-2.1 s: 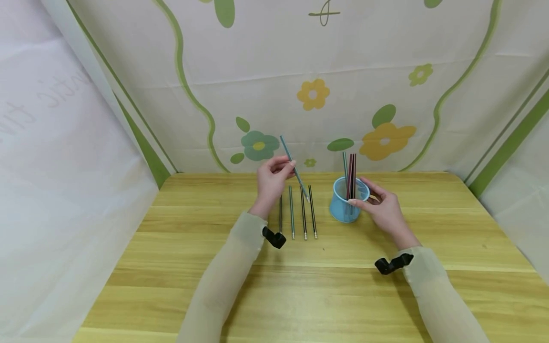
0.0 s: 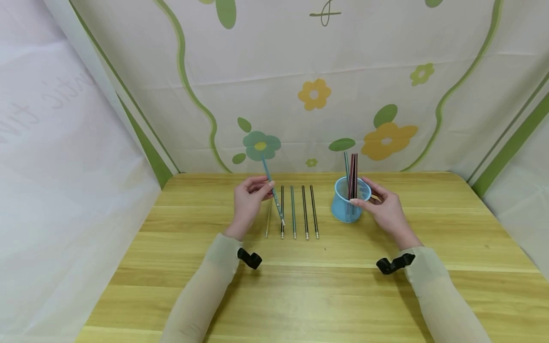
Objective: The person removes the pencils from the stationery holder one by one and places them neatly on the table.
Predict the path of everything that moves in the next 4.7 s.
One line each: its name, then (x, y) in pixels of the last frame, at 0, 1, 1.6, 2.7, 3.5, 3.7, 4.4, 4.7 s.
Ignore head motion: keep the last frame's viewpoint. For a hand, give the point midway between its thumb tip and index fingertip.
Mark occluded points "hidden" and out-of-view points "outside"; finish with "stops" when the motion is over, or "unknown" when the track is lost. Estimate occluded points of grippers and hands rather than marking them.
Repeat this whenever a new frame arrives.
teal patterned pencil: (274, 193) (255, 187) (245, 183) (249, 197) (256, 203) (257, 205) stops
left hand: (271, 182) (252, 176) (241, 173) (248, 187) (257, 195) (258, 196) stops

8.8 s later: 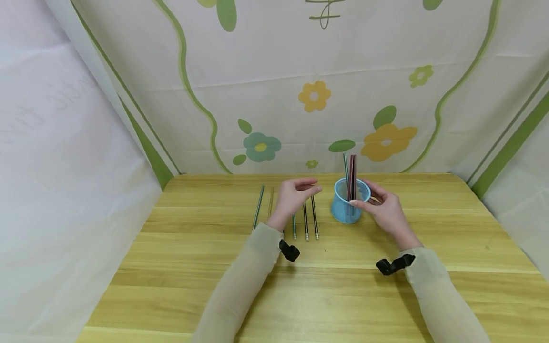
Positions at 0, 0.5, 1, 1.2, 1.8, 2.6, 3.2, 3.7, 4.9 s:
green striped pencil: (347, 183) (347, 183) (347, 183) (347, 183) (347, 183) (346, 183) (340, 175) (338, 169) (329, 161)
left hand: (321, 185) (329, 184) (336, 168) (341, 165) (351, 172) (348, 172) (340, 162) (339, 156) (330, 149)

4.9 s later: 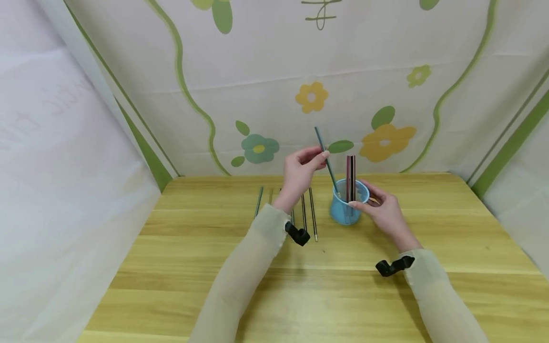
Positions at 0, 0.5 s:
green striped pencil: (327, 162) (313, 171)
left hand: (328, 150) (313, 159)

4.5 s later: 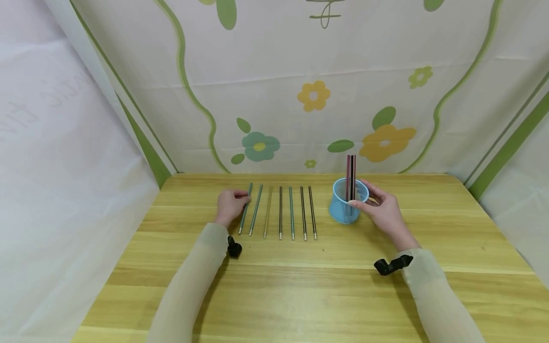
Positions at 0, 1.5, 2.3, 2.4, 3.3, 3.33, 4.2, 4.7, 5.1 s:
left hand: (249, 197) (249, 197) (248, 186) (249, 185) (285, 181) (287, 182) (326, 187) (338, 174) (343, 166)

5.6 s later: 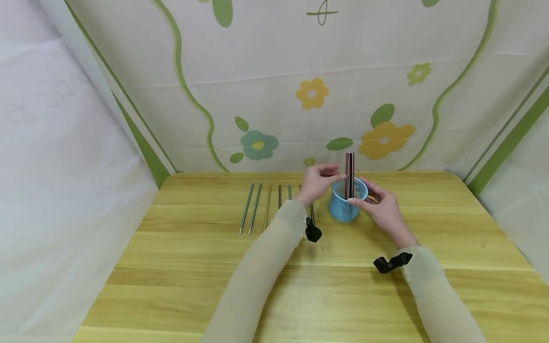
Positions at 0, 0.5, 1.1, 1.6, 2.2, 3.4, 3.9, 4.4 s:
red striped pencil: (347, 183) (347, 183) (346, 183) (345, 182) (342, 176) (325, 161) (311, 156) (290, 161)
left hand: (345, 171) (348, 175) (351, 177) (350, 176) (345, 167) (324, 152) (309, 146) (288, 151)

